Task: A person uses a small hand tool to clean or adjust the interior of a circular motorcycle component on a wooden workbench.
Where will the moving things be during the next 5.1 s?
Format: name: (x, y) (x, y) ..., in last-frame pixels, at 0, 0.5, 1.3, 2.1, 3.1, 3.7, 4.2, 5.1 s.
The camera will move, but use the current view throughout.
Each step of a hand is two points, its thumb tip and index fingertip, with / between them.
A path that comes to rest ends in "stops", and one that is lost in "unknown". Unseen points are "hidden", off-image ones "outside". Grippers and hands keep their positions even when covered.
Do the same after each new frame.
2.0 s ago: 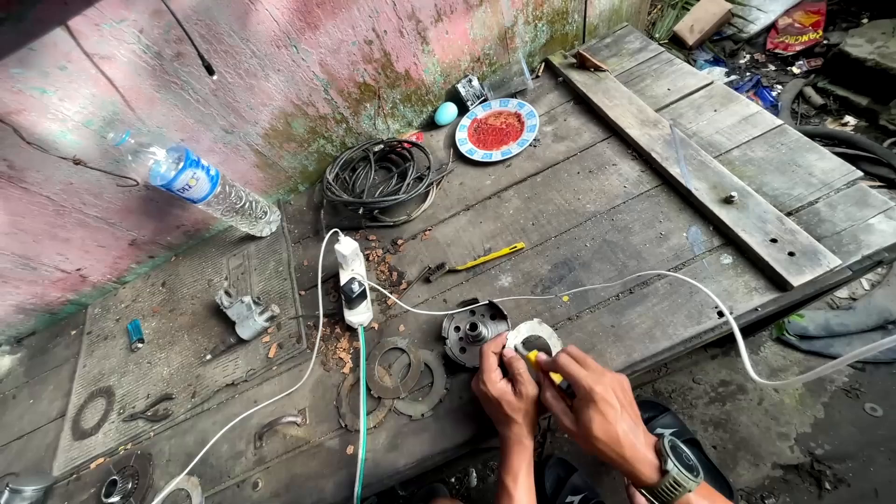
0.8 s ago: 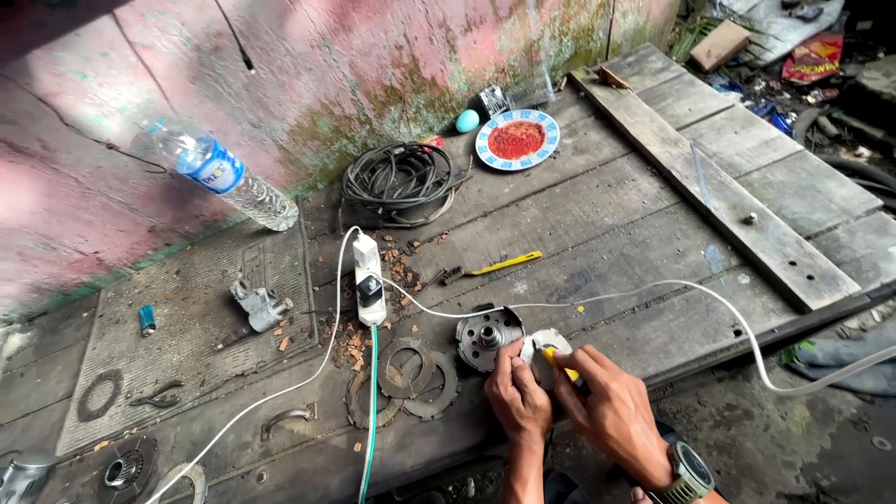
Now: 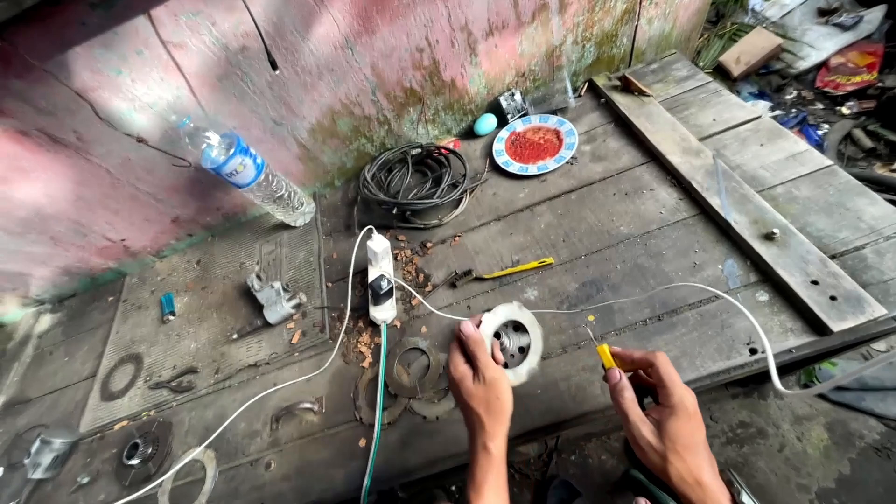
silver clutch plate ring: (510, 343) (558, 360) (554, 367) (552, 367) stops
yellow-handled utility knife: (606, 358) (607, 365) (563, 383) (561, 382) (564, 385) (563, 379) stops
left hand: (465, 329)/(491, 325) (531, 347)/(541, 326) (517, 360)/(537, 346) (519, 362)/(533, 351) (519, 363)/(536, 346) (516, 362)/(538, 349) (513, 363)/(530, 341) (523, 365)/(532, 343)
right hand: (612, 376)/(611, 362) (607, 385)/(606, 355) (559, 398)/(555, 380) (557, 397)/(553, 378) (560, 399)/(556, 378) (562, 395)/(557, 372) (554, 396)/(551, 373) (562, 391)/(557, 367)

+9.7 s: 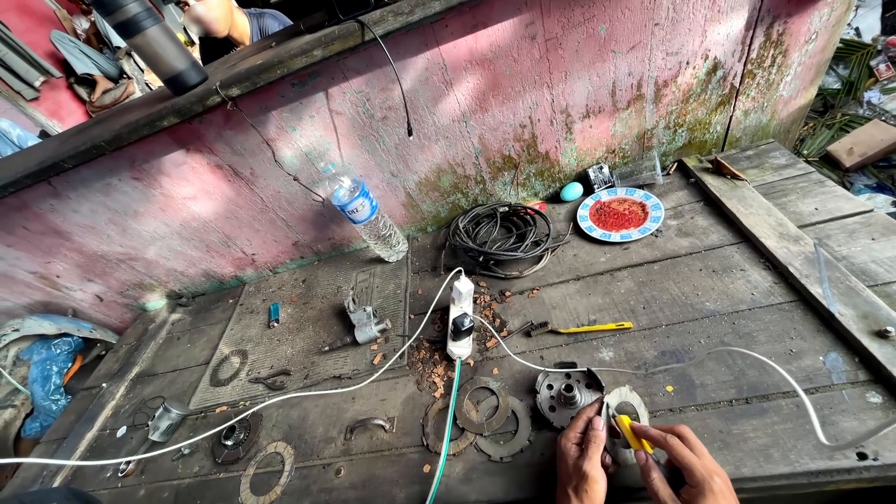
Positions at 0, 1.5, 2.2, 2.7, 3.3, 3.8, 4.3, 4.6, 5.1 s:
left hand: (598, 418)/(612, 396) (598, 421)/(609, 396) (600, 420)/(612, 397) (601, 419)/(613, 396) (599, 422)/(616, 406) (598, 422)/(621, 418) (599, 421)/(615, 404) stops

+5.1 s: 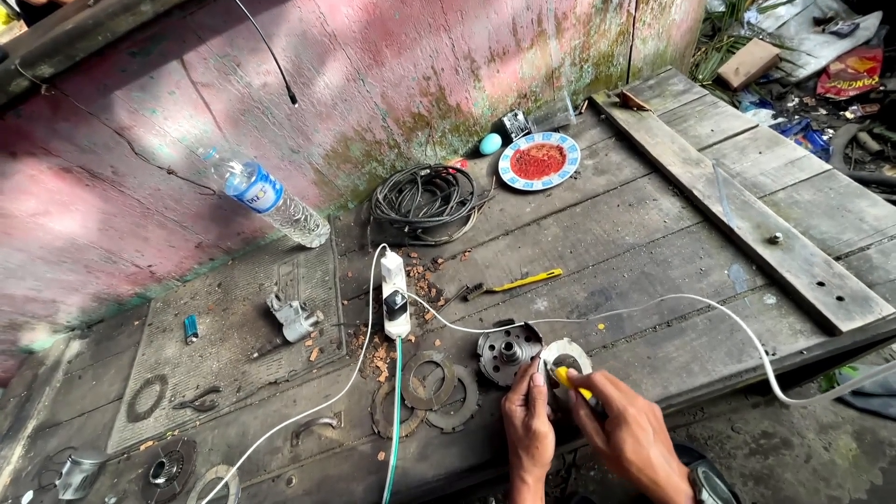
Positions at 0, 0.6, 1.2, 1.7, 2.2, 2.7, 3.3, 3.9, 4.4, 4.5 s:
left hand: (536, 377)/(552, 358) (534, 380)/(547, 361) (536, 380)/(552, 363) (537, 380)/(550, 360) (537, 379)/(551, 360) (540, 378)/(559, 382) (532, 376)/(553, 392) (534, 377)/(543, 347) (527, 372)/(537, 344) (526, 373)/(532, 345)
right hand: (571, 401)/(570, 385) (575, 395)/(573, 381) (575, 396)/(572, 381) (575, 395)/(572, 377) (573, 399)/(570, 382) (586, 381)/(583, 374) (579, 401)/(572, 373) (576, 408)/(564, 372) stops

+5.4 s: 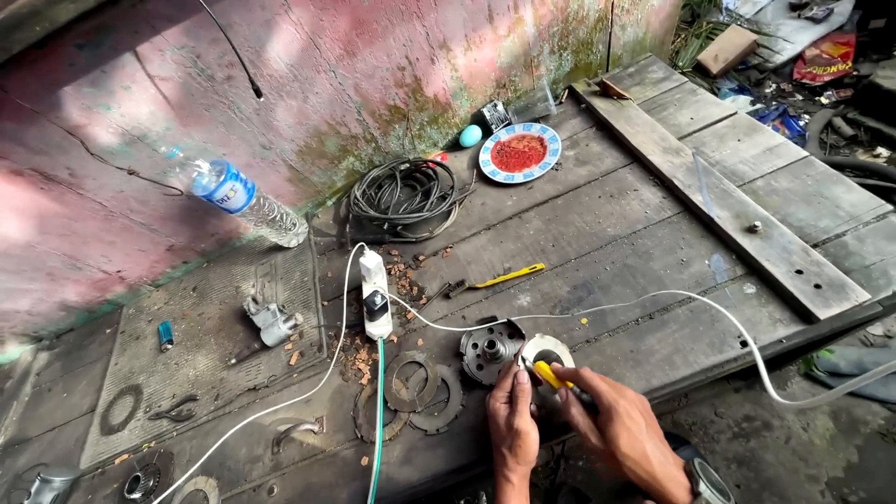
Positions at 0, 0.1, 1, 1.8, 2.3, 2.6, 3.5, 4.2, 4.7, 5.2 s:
yellow-handled utility knife: (554, 379) (546, 383) (550, 379) (564, 367) (557, 374) (552, 378) (562, 363) (552, 369) stops

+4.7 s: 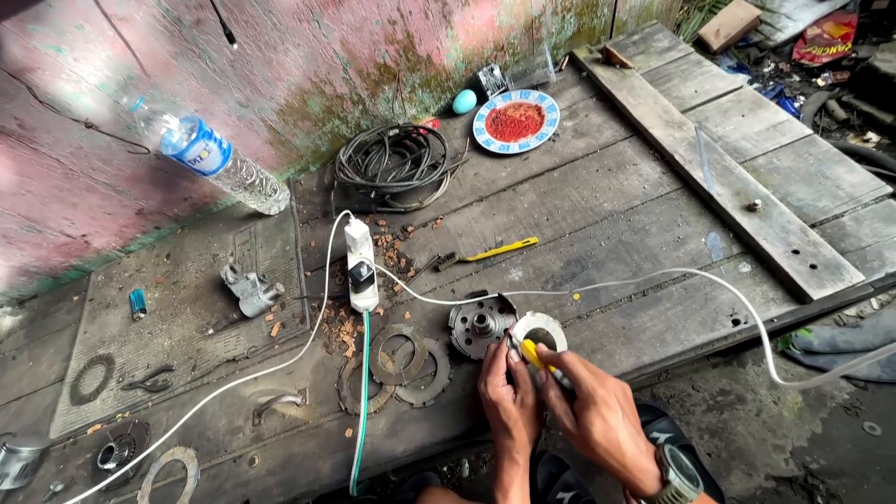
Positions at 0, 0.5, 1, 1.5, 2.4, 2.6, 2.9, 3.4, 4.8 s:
right hand: (541, 380)/(539, 357) (548, 376)/(545, 353) (542, 384)/(540, 359) (547, 382)/(545, 361) (556, 373)/(554, 352) (557, 371)/(555, 353) (552, 380)/(549, 355) (554, 381)/(549, 359) (558, 375)/(558, 358)

